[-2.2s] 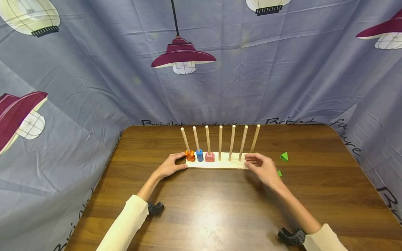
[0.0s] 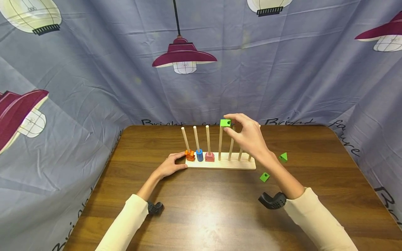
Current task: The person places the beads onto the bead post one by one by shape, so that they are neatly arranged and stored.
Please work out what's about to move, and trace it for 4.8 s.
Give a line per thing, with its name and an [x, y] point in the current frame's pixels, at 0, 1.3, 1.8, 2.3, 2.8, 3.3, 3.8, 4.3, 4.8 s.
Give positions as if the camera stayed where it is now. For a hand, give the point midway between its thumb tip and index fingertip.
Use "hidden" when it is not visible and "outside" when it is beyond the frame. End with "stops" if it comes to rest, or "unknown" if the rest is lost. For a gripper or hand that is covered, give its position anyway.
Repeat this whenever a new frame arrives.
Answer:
green triangular bead: [225, 123] [221, 129] [220, 150] [220, 156] stops
green triangular bead: [264, 177] [264, 177] [264, 177] [264, 177] [264, 177] [264, 177] [261, 176] [250, 148] [226, 124]
right hand: [228, 124] [224, 129] [223, 150] [224, 157] [234, 159] [272, 169] [266, 177] [256, 151] [231, 125]

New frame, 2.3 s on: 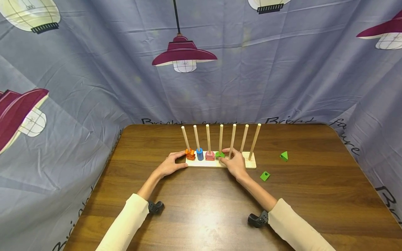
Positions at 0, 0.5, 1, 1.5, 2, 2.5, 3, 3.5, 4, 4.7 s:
green triangular bead: [265, 176] [265, 176] [265, 176] [261, 175] [250, 148] [226, 123] [222, 123] [221, 127] [221, 130] [220, 154]
right hand: [225, 156] [235, 158] [273, 168] [267, 176] [256, 150] [232, 124] [227, 123] [227, 127] [228, 130] [225, 154]

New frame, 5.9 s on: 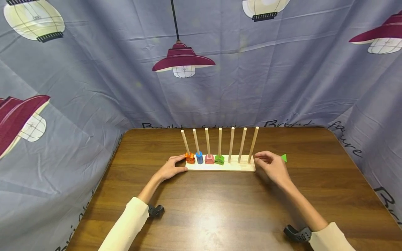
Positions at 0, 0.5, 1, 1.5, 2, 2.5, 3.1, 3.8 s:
green triangular bead: [284, 158] [283, 158] [283, 157] [283, 158] [285, 159] [279, 143] [251, 126] [221, 126]
right hand: [260, 158] [287, 155] [287, 155] [287, 157] [289, 160] [286, 143] [259, 127] [227, 126]

